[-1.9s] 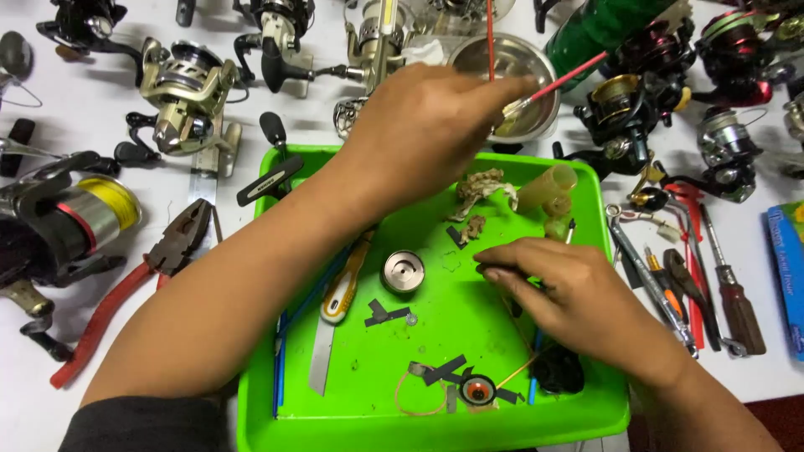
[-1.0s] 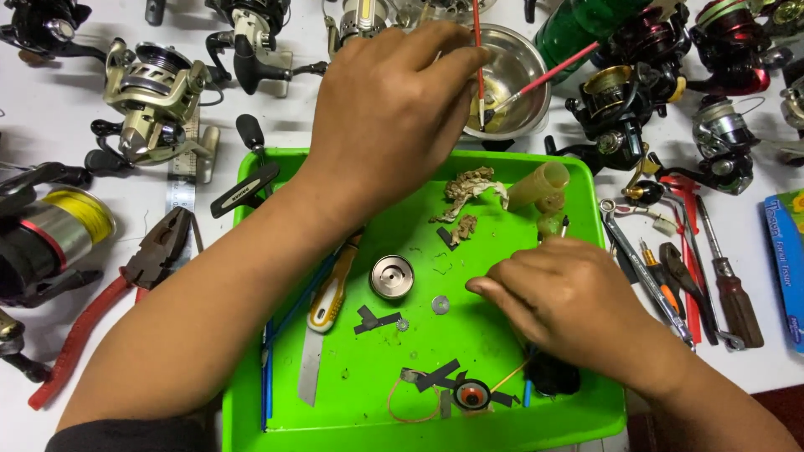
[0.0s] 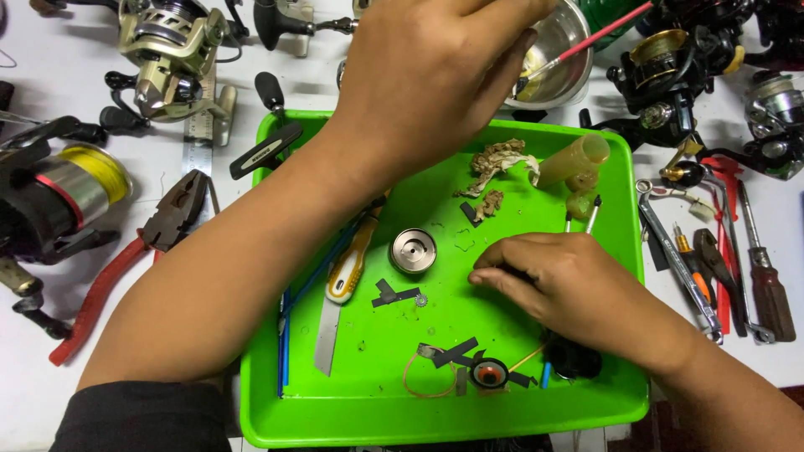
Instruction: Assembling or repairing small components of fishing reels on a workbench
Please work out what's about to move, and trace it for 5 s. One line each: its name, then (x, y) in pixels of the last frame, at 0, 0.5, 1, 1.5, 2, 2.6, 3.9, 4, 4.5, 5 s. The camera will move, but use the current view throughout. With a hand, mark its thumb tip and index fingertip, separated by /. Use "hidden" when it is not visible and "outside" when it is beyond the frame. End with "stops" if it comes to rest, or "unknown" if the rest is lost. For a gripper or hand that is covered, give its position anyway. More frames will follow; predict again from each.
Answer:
left hand: (517, 28)/(546, 9) (514, 17)/outside (490, 33)/(504, 2) (486, 41)/(506, 9) (501, 38)/(509, 10) (490, 43)/(513, 12) (526, 33)/(534, 0) (526, 19)/(532, 1) (521, 28)/(532, 18) (511, 16)/(522, 12)
right hand: (478, 284)/(479, 275) (467, 293)/(443, 281) (561, 9)/(564, 18) (513, 39)/(527, 31) (507, 43)/(531, 35) (537, 11)/(551, 18) outside outside/(584, 1) (532, 118)/(546, 84) (469, 217)/(493, 215)

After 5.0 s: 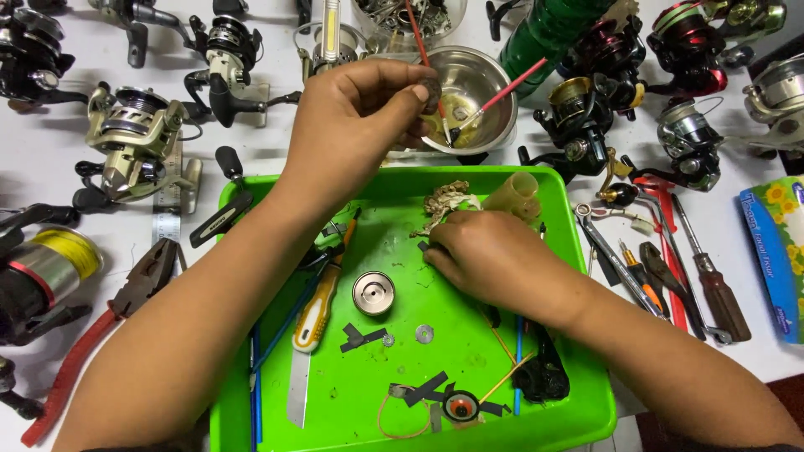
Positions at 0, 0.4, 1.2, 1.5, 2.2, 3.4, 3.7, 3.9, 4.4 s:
dark round washer disc: (428, 94) (433, 96) (442, 96) (441, 103) (442, 112) (440, 114) (440, 115) (437, 113) (435, 110)
small black sandpaper piece: (425, 247) (431, 207) (450, 84) (448, 91) (456, 95) (449, 107) stops
left hand: (423, 90)/(434, 84) (431, 98)/(436, 83) (431, 103)/(434, 78) (433, 112)/(437, 82) (434, 116)/(443, 100) (428, 115)/(438, 103) (429, 113)/(438, 101) (425, 111)/(434, 104) (426, 109)/(431, 103)
right hand: (427, 255)/(449, 251) (430, 250)/(446, 251) (451, 85)/(455, 71) (448, 92)/(451, 86) (453, 111)/(455, 108) (442, 123)/(452, 115) (445, 114)/(451, 113) (439, 122)/(450, 114) (440, 121)/(448, 114)

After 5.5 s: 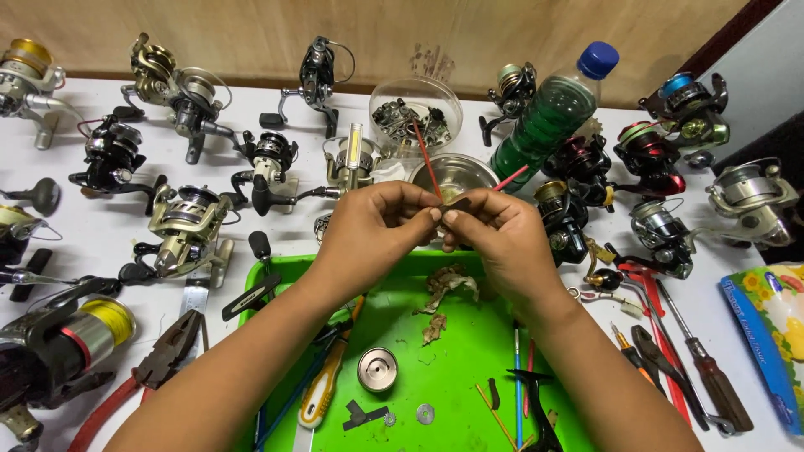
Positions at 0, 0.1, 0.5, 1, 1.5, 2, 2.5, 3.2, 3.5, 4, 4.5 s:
small black sandpaper piece: (457, 205) (456, 206) (460, 204) (451, 206) (455, 213) stops
right hand: (446, 215)/(448, 211) (447, 216)/(447, 210) (467, 204)/(467, 189) (453, 216)/(455, 203) (452, 224)/(453, 210) (448, 225)/(450, 206) (453, 220)/(462, 192) (447, 232)/(456, 193) (455, 215)/(457, 198) (445, 227)/(450, 212) (449, 226)/(451, 198)

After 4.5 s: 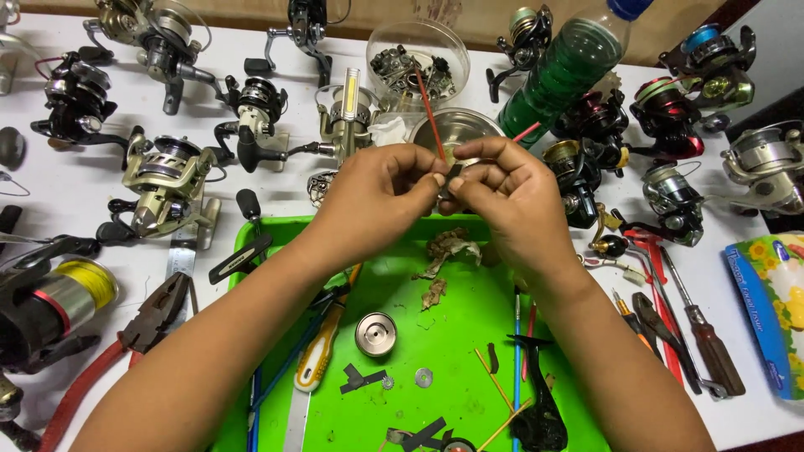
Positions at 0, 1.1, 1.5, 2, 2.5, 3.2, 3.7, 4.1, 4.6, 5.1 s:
left hand: (435, 178)/(447, 177) (433, 174)/(445, 172) (431, 170)/(440, 164) (437, 169)/(444, 162) (436, 173)/(440, 163) (437, 177)/(441, 189) (435, 174)/(438, 192) (434, 176)/(436, 192) stops
right hand: (454, 185)/(457, 153) (453, 182)/(463, 150) (459, 170)/(477, 139) (443, 178)/(447, 166) (442, 179)/(444, 172) (455, 172)/(458, 161) (451, 170)/(445, 158) (449, 178)/(442, 162) stops

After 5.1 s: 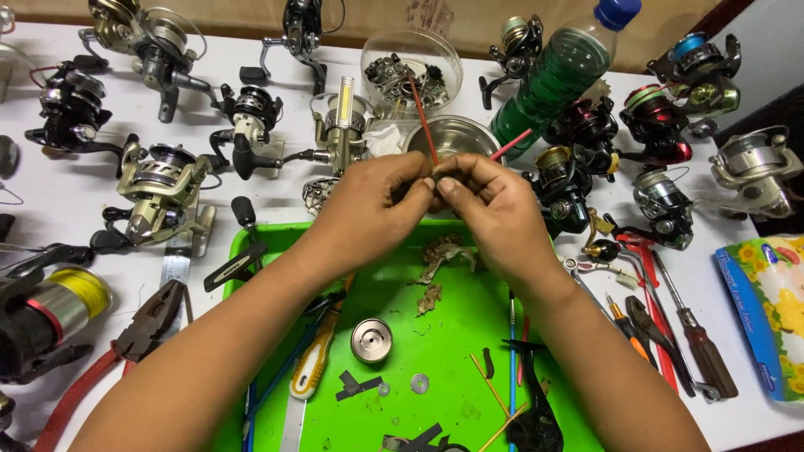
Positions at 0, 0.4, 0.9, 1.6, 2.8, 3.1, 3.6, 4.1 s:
dark round washer disc: (433, 182) (436, 183) (437, 183) (438, 184) (436, 178) (434, 170) (443, 177) (434, 160)
small black sandpaper piece: (443, 173) (442, 179) (444, 177) (442, 181) (442, 173) (470, 161) (455, 170) (436, 174)
left hand: (425, 185)/(425, 198) (426, 184)/(423, 202) (427, 187)/(426, 203) (427, 188)/(426, 204) (422, 182)/(431, 197) (418, 172)/(428, 191) (434, 175)/(441, 173) (424, 155)/(436, 159)
right hand: (440, 184)/(431, 169) (442, 187)/(436, 171) (445, 184)/(438, 172) (443, 188)/(437, 174) (446, 180)/(443, 165) (478, 160)/(478, 153) (454, 179)/(466, 159) (440, 186)/(441, 175)

